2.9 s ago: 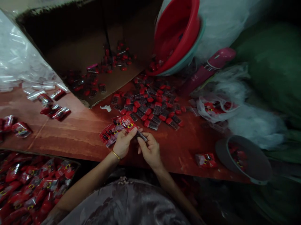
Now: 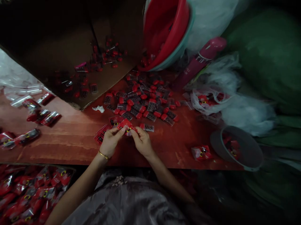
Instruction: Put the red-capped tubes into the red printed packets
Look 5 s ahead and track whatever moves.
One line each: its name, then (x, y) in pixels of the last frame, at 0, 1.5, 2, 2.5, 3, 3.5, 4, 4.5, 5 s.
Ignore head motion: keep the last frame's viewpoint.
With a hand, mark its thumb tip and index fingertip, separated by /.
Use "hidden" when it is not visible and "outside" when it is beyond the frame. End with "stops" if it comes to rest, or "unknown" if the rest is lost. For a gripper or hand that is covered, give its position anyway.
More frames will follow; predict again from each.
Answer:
red printed packet: (126, 127) (126, 128) (120, 127) (118, 126) (57, 130) stops
red-capped tube: (147, 128) (140, 137) (134, 134) hidden hidden hidden hidden hidden hidden
red printed packet: hidden hidden hidden hidden (116, 124) (116, 124) (118, 125) (116, 126) (125, 124)
left hand: (127, 129)/(127, 128) (135, 135)/(131, 136) (131, 131)/(131, 131) (127, 134)/(127, 137) (71, 121)/(80, 122) (100, 110)/(101, 108) (117, 125)/(117, 122) (116, 123)/(118, 120) (125, 126)/(124, 121)
right hand: (131, 130)/(129, 134) (137, 138)/(139, 137) (135, 136)/(134, 134) (124, 137)/(131, 136) (151, 126)/(150, 120) (151, 130)/(151, 123) (151, 130)/(151, 123) (151, 131)/(152, 123) (132, 126)/(129, 129)

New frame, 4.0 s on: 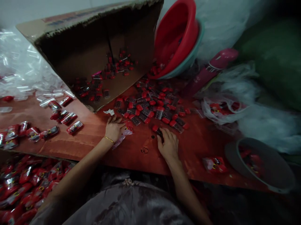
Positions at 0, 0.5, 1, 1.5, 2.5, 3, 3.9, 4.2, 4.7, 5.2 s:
red printed packet: (127, 128) (126, 129) (135, 127) (138, 128) (143, 136) (142, 131) (132, 128) (133, 130) (83, 121) (81, 121)
red-capped tube: (159, 132) (158, 131) (160, 131) (160, 131) (150, 149) (151, 142) (141, 138) (142, 136) hidden hidden
red-capped tube: hidden hidden hidden hidden hidden hidden hidden hidden (178, 122) (158, 134)
left hand: (126, 127)/(126, 125) (125, 126)/(127, 123) (134, 129)/(133, 124) (137, 129)/(134, 131) (143, 134)/(142, 136) (148, 141)/(143, 138) (139, 132)/(142, 136) (140, 134)/(141, 141) (79, 118)/(91, 117) (129, 130)/(131, 126)
right hand: (159, 135)/(159, 128) (159, 136)/(161, 129) (141, 129)/(138, 132) (149, 131)/(146, 127) (156, 147)/(150, 148) (156, 142)/(152, 148) (145, 141)/(144, 141) (142, 138)/(142, 139) (168, 126)/(173, 122) (156, 137)/(158, 131)

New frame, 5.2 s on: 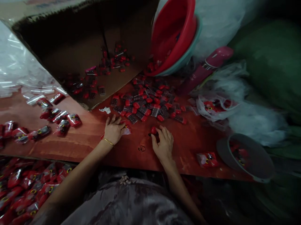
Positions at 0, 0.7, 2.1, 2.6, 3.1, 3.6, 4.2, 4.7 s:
red printed packet: (125, 128) (133, 126) (138, 129) (138, 127) (133, 128) (131, 125) (125, 127) (69, 124)
red-capped tube: (155, 133) (159, 131) (148, 146) (147, 139) (142, 139) (141, 132) hidden hidden
left hand: (126, 129)/(128, 125) (132, 128)/(134, 121) (138, 129)/(136, 131) (144, 134)/(139, 131) (141, 132)/(137, 134) (137, 130)/(136, 134) (134, 132)/(132, 135) (93, 115)/(94, 113)
right hand: (153, 135)/(155, 129) (136, 129)/(133, 127) (156, 149)/(151, 147) (154, 141)/(149, 140) (146, 139)/(142, 138) (143, 137)/(141, 136) (133, 134)/(139, 134) (170, 132)/(164, 124)

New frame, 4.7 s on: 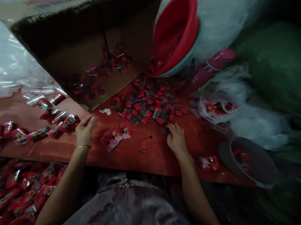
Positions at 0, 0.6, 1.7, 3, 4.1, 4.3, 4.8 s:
red printed packet: (126, 130) (125, 131) (132, 130) (136, 132) (139, 135) (141, 137) (138, 133)
red-capped tube: (166, 130) (158, 133) (159, 132) (157, 136) (153, 150) (153, 150) (151, 143)
left hand: (93, 116)/(94, 115) (125, 127)/(123, 120) (133, 132)/(135, 139) (136, 131)/(135, 135) (140, 137)/(140, 139) (142, 138)/(139, 144) (146, 143)/(142, 140)
right hand: (171, 134)/(165, 126) (152, 142)/(150, 137) (142, 134)/(138, 135) (155, 139)/(157, 136) (152, 154)/(151, 152) (152, 153)/(150, 152) (149, 145)/(147, 144)

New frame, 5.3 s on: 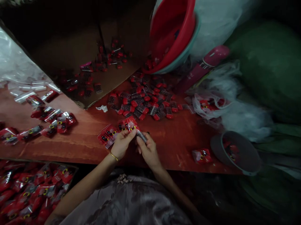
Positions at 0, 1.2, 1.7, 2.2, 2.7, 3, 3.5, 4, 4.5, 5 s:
red printed packet: (131, 126) (65, 117) hidden hidden hidden hidden hidden hidden hidden hidden
red printed packet: hidden (123, 127) (124, 127) (124, 128) (130, 126) (131, 127) (133, 127) (128, 128) (121, 124) (129, 128)
red-capped tube: hidden (157, 119) (153, 126) (156, 126) (156, 126) (156, 126) (155, 132) (121, 165) (120, 164) (141, 142)
left hand: (137, 130)/(138, 136) (63, 114)/(75, 115) (124, 128)/(126, 125) (125, 127)/(126, 125) (132, 128)/(131, 123) (134, 129)/(130, 129) (134, 125)/(129, 129) (129, 126)/(125, 131) (121, 123)/(118, 128) (130, 127)/(128, 131)
right hand: (137, 136)/(136, 137) (155, 122)/(160, 115) (148, 133)/(150, 127) (136, 133)/(134, 129) (136, 128)/(135, 135) (141, 129)/(136, 129) (155, 134)/(157, 131) (136, 156)/(136, 144) (125, 159)/(119, 157) (148, 140)/(138, 147)

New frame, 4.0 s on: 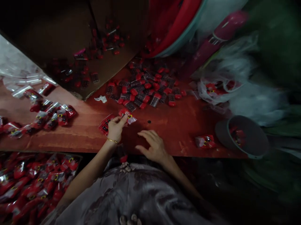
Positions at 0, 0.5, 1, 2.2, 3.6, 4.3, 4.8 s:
red printed packet: (128, 117) (121, 114) (129, 117) (130, 116) (75, 111) (64, 111) (64, 111)
red-capped tube: (122, 153) (121, 152) (142, 130) (142, 124) hidden hidden hidden
red-capped tube: hidden hidden hidden hidden (137, 102) (150, 114) (153, 115)
left hand: (128, 115)/(125, 120) (120, 112)/(118, 117) (129, 116)/(128, 120) (138, 121)/(133, 116) (80, 108)/(86, 109) (125, 120)/(127, 117) (128, 116)/(124, 108)
right hand: (137, 144)/(137, 132) (127, 147)/(121, 146) (149, 128)/(140, 136) (142, 129)/(143, 118) (136, 107)/(136, 101) (149, 121)/(148, 117) (132, 117)/(130, 124)

